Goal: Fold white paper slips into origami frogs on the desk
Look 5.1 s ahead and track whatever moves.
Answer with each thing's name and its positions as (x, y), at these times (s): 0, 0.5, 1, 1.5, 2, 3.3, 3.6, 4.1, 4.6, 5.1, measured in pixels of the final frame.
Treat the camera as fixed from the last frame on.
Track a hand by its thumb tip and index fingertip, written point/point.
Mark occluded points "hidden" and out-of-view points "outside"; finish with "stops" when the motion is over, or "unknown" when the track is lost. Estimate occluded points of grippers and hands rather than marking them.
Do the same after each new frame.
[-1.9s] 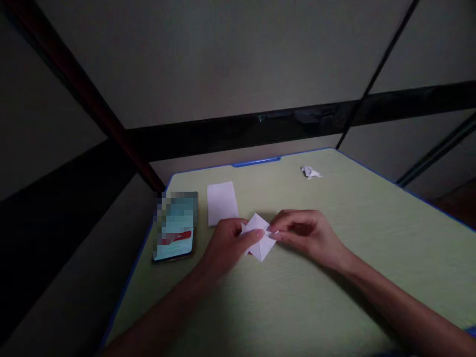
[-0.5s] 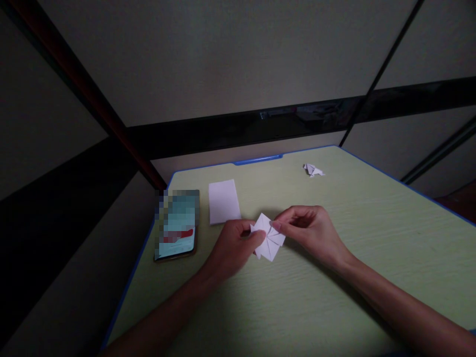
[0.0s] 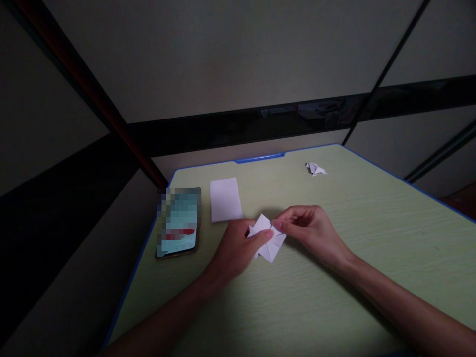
partly folded white origami paper: (268, 238) (265, 237) (266, 246) (268, 253) (269, 249) (263, 230) (265, 229) (263, 239) (261, 227) (264, 226)
left hand: (274, 231)/(270, 245) (269, 231)/(269, 243) (271, 243)/(270, 253) (271, 249)/(269, 261) (270, 245)/(273, 257) (270, 231)/(272, 239) (270, 231)/(275, 236) (273, 235)/(272, 247) (267, 223)/(268, 234) (267, 230)/(270, 235)
right hand: (274, 225)/(275, 227) (272, 228)/(278, 233) (277, 241)/(281, 252) (283, 245)/(291, 259) (274, 240)/(284, 250) (276, 229)/(277, 231) (280, 234)/(280, 238) (278, 241)/(279, 245) (276, 222)/(281, 229) (278, 222)/(285, 227)

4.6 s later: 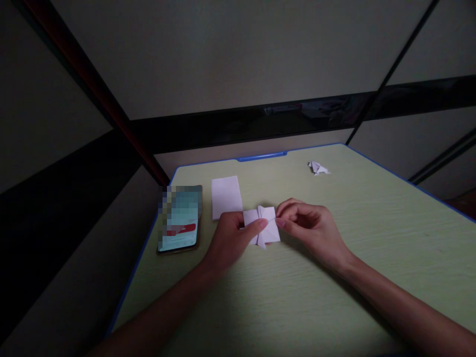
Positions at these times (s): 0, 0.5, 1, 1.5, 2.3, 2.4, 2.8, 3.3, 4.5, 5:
partly folded white origami paper: (262, 225) (265, 225) (262, 230) (263, 231) (261, 244) (261, 243) (262, 234) (266, 223) (266, 226) (264, 226)
left hand: (268, 221)/(269, 232) (268, 229)/(271, 234) (270, 230)/(270, 241) (266, 229)/(265, 242) (268, 241)/(261, 250) (269, 241)/(262, 250) (268, 235)/(267, 245) (243, 225)/(260, 209) (253, 229)/(267, 236) (252, 236)/(265, 239)
right hand: (277, 221)/(282, 228) (279, 220)/(286, 226) (275, 227)/(283, 230) (272, 231)/(278, 226) (270, 240)/(282, 248) (270, 240)/(282, 248) (273, 226)/(280, 238) (284, 233)/(279, 237) (275, 228)/(274, 235) (277, 229)/(272, 232)

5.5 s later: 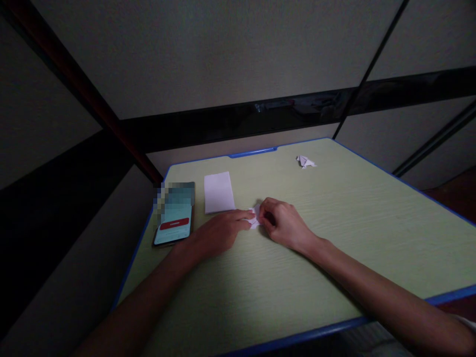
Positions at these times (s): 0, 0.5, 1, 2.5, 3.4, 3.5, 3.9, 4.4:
left hand: (238, 226)/(254, 228) (248, 228)/(261, 227) (246, 228)/(258, 227) (260, 219)/(260, 221) (260, 220)/(263, 219) (261, 220)/(263, 222) (259, 222)/(257, 227) (258, 223)/(256, 226)

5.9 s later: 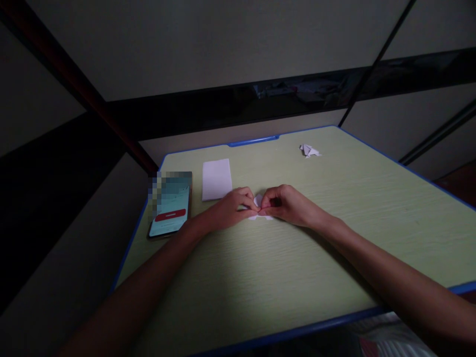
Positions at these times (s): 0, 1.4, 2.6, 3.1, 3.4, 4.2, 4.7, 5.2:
left hand: (257, 213)/(258, 218) (255, 215)/(260, 218) (254, 213)/(257, 217) (265, 240)/(265, 219) (253, 233)/(263, 220) (250, 233)/(262, 222) (248, 208)/(244, 190) (256, 213)/(257, 222)
right hand: (261, 213)/(266, 215) (266, 215)/(266, 217) (263, 212)/(265, 215) (266, 213)/(265, 211) (268, 210)/(266, 211) (259, 210)/(258, 197) (261, 190)/(269, 193) (256, 203)/(261, 196)

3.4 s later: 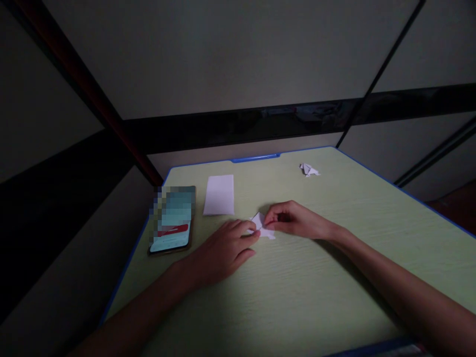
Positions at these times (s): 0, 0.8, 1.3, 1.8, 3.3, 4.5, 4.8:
left hand: (254, 253)/(264, 239) (251, 252)/(263, 240) (250, 226)/(246, 207) (258, 231)/(258, 241) (247, 221)/(249, 218) (254, 227)/(253, 217) (249, 226)/(252, 217)
right hand: (269, 229)/(267, 229) (260, 228)/(259, 214) (263, 209)/(271, 212) (258, 222)/(262, 215) (255, 224)/(257, 223) (256, 220)/(259, 224) (257, 221)/(259, 223)

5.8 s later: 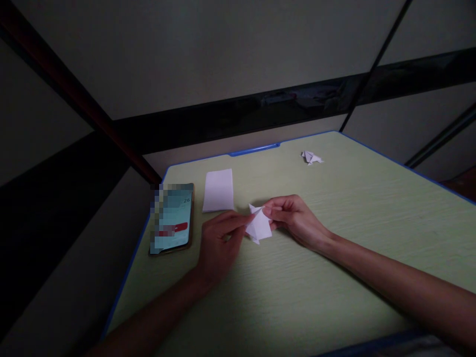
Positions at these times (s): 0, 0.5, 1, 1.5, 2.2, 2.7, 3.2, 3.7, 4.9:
left hand: (246, 224)/(258, 217) (247, 227)/(260, 228) (245, 224)/(258, 227) (245, 225)/(257, 226) (245, 225)/(257, 230) (243, 226)/(255, 230) (245, 228)/(257, 231) (244, 226)/(257, 229) (256, 224)/(258, 236)

